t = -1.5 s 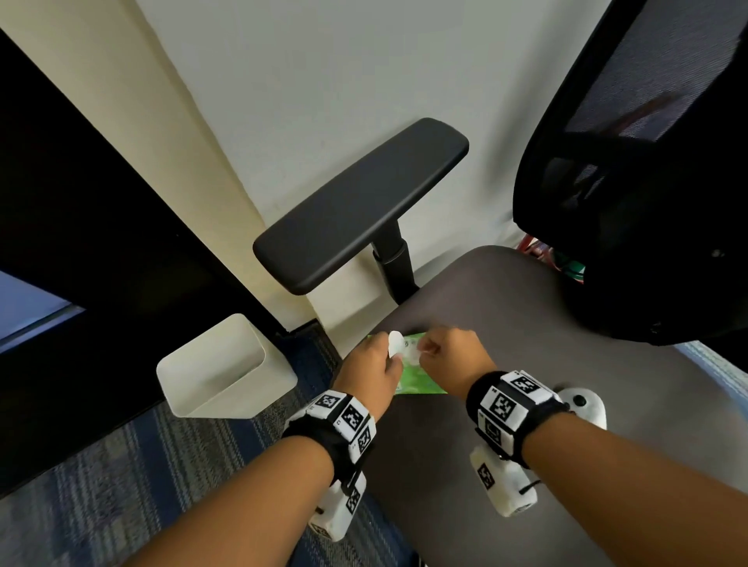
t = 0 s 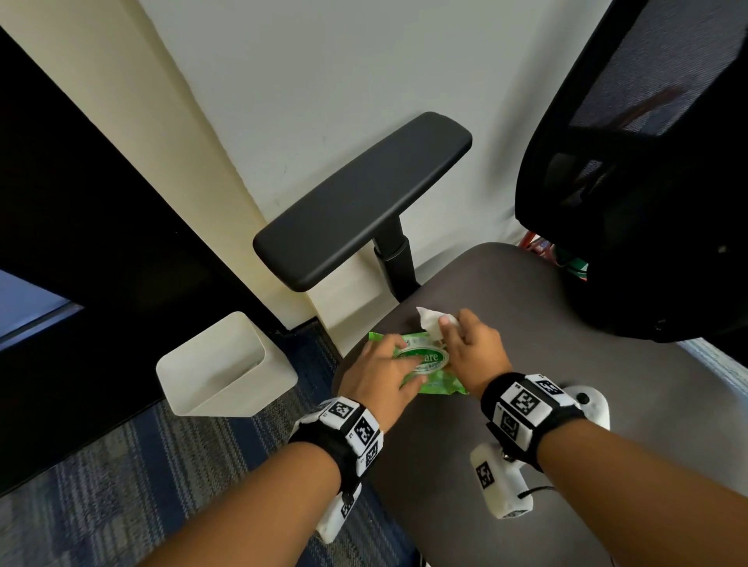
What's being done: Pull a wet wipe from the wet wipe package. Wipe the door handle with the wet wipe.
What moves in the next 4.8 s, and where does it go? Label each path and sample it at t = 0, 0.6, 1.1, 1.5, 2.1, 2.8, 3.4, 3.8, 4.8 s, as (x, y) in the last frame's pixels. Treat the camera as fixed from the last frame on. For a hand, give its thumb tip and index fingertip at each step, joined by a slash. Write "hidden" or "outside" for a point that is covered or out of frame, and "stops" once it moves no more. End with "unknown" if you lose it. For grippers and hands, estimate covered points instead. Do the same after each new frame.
white wet wipe: (435, 320) (424, 328) (416, 333) (384, 350) hidden hidden hidden hidden hidden
left hand: (423, 375)/(422, 356) (429, 396)/(438, 361) (415, 345)/(396, 303) (379, 344)/(374, 347) unknown
right hand: (444, 317)/(456, 340) (441, 335)/(432, 329) (440, 339)/(411, 321) (393, 340)/(388, 361) unknown

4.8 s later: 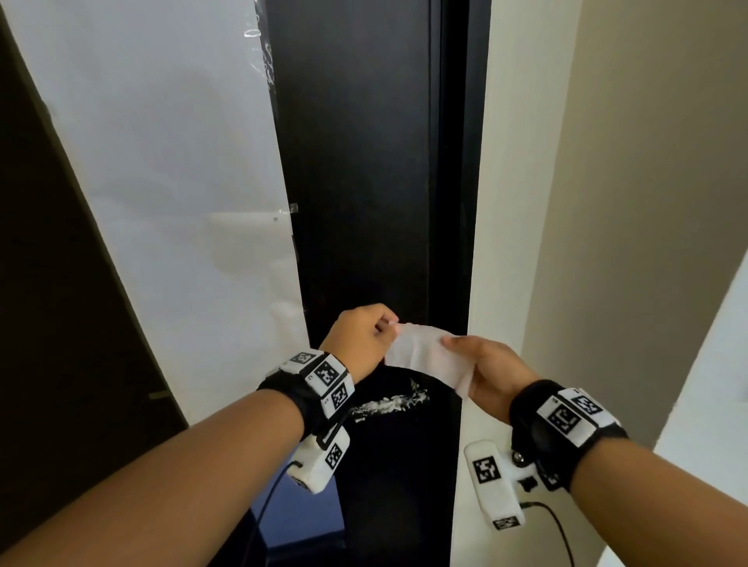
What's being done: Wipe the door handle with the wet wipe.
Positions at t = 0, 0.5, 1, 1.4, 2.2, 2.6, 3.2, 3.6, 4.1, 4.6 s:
white wet wipe: (430, 355) (441, 375) (422, 366) (410, 373) (416, 379) (404, 378) (375, 386) (361, 390) (358, 391) (351, 395)
left hand: (396, 324)/(398, 321) (372, 368)/(373, 320) (369, 372)/(371, 321) (368, 373)/(371, 321) (369, 371)/(372, 319) (366, 369)/(372, 319) (363, 368)/(372, 319) (351, 362)/(372, 319) stops
right hand: (443, 343)/(432, 344) (451, 358)/(439, 361) (422, 384)/(406, 367) (416, 389)/(402, 372) (412, 414)/(403, 377) (402, 417)/(394, 381) (374, 428)/(366, 388) (361, 435)/(351, 393) (358, 436)/(347, 396) (349, 436)/(339, 397)

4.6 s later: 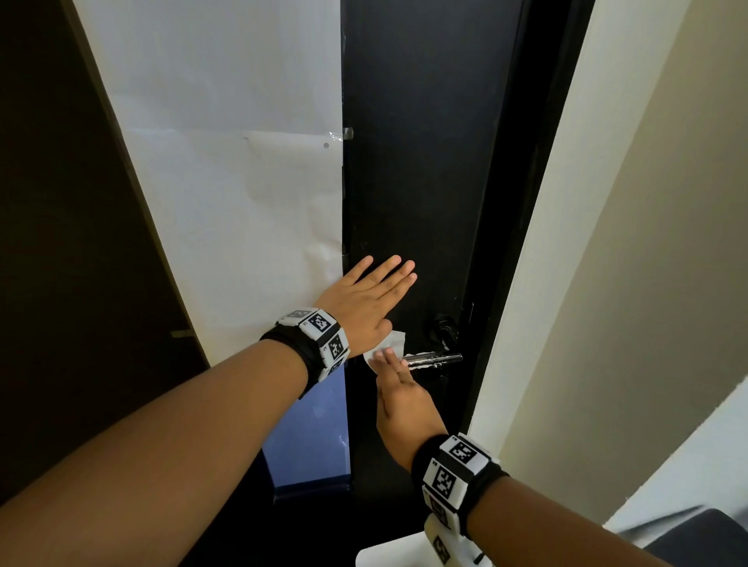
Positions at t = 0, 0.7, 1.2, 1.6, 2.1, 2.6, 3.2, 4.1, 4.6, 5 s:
white wet wipe: (386, 347) (391, 374) (386, 371) (392, 371) (391, 380) (392, 374) (403, 373) (482, 310) (448, 324) (443, 333)
left hand: (385, 313)/(413, 271) (366, 330)/(387, 313) (366, 354)/(348, 371) (367, 354)/(367, 367) (387, 338)/(392, 356) (395, 338)/(395, 347) (403, 360)/(398, 356) (427, 306)/(428, 270) (403, 324)/(397, 269) (403, 323)/(397, 269)
right hand: (384, 387)/(373, 348) (398, 360)/(375, 364) (403, 350)/(383, 356) (410, 343)/(407, 348) (391, 370)/(380, 365) (407, 351)/(408, 330) (408, 347)/(406, 350) (490, 300)/(484, 293) (450, 343)/(438, 325) (436, 353)/(427, 338)

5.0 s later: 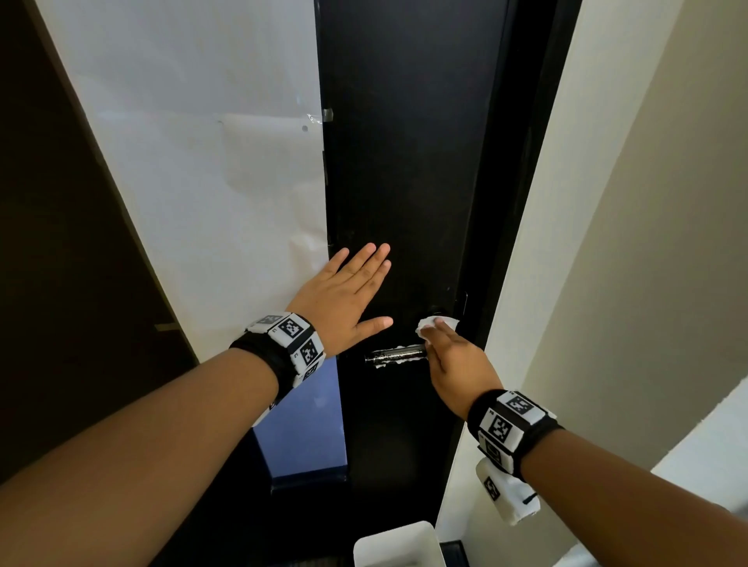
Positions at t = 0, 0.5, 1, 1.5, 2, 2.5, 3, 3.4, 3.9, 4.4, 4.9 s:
white wet wipe: (435, 325) (402, 341) (373, 347) (355, 352) (375, 379) (459, 395) (429, 371) (418, 370) (391, 375) (367, 381) (346, 379)
right hand: (427, 346)/(419, 330) (407, 342)/(402, 342) (380, 348)/(376, 349) (366, 349)/(364, 364) (391, 366)/(374, 365) (472, 388)/(463, 385) (441, 359)/(439, 355) (427, 357)/(427, 353) (403, 362)/(404, 359) (375, 365)/(374, 366) (353, 361)/(351, 361)

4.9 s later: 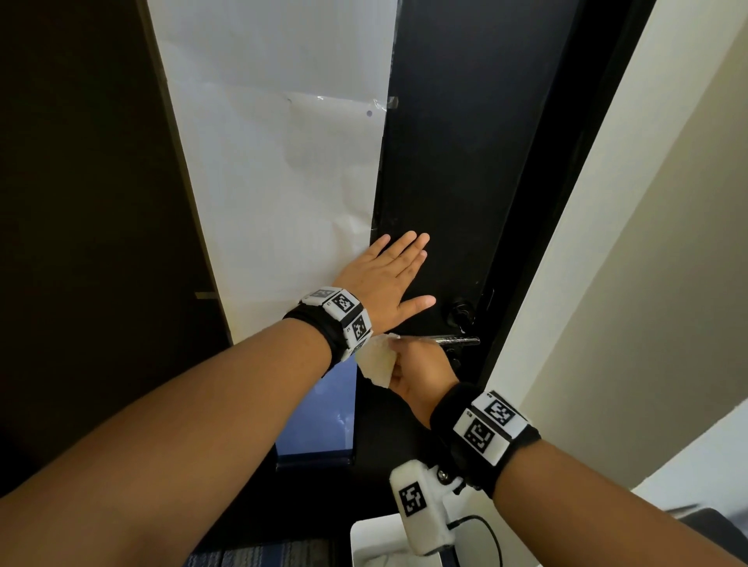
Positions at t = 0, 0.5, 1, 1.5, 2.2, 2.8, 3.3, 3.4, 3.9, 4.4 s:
white wet wipe: (378, 359) (455, 336) (444, 340) (463, 336) (457, 359) (462, 292) (459, 330) (462, 326) (446, 334) (431, 343)
left hand: (430, 296)/(423, 249) (428, 330)/(437, 319) (427, 327)/(429, 321) (464, 334)/(464, 337) (447, 352)/(444, 349) (424, 289)/(426, 234) stops
right hand: (388, 342)/(382, 343) (481, 327)/(459, 316) (472, 329)/(451, 326) (470, 329)/(445, 331) (454, 347)/(446, 341) (466, 292)/(457, 283) (470, 330)/(448, 336) (473, 324)/(448, 331) (463, 332)/(438, 331) (441, 337)/(427, 341)

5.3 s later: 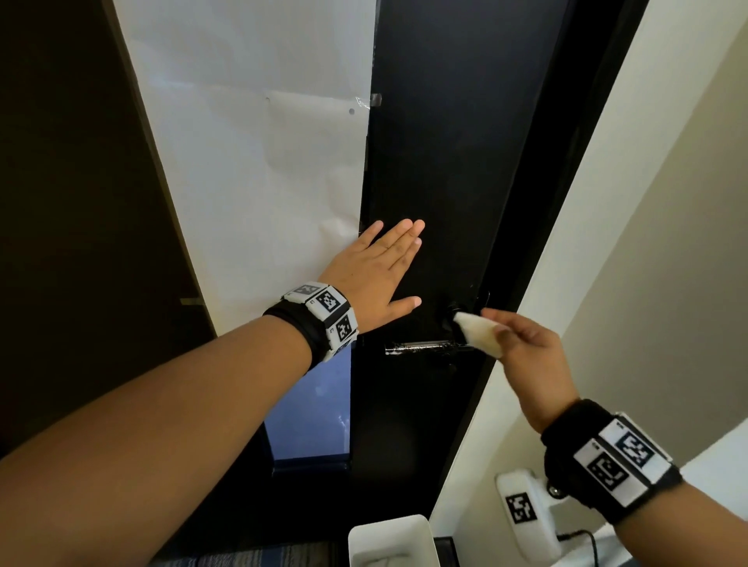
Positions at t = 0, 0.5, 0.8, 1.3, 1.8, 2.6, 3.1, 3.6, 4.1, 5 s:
white wet wipe: (479, 333) (467, 327) (462, 356) (414, 359) (367, 354) (400, 372) (404, 387) (373, 364) (380, 350) (394, 347)
left hand: (421, 295)/(418, 235) (422, 295)/(418, 235) (423, 295)/(420, 235) (421, 293)/(418, 237) (419, 291)/(417, 237) (370, 351)/(382, 348) (395, 384)/(394, 388) (373, 361)/(371, 383) (379, 349)/(380, 375) (390, 346)/(388, 346)
right hand: (504, 325)/(484, 310) (477, 329)/(465, 315) (484, 348)/(472, 328) (414, 362)/(425, 348) (380, 344)/(381, 345) (422, 375)/(403, 348) (428, 384)/(421, 376) (417, 358)/(400, 347) (448, 357)/(441, 325) (447, 359)/(442, 326)

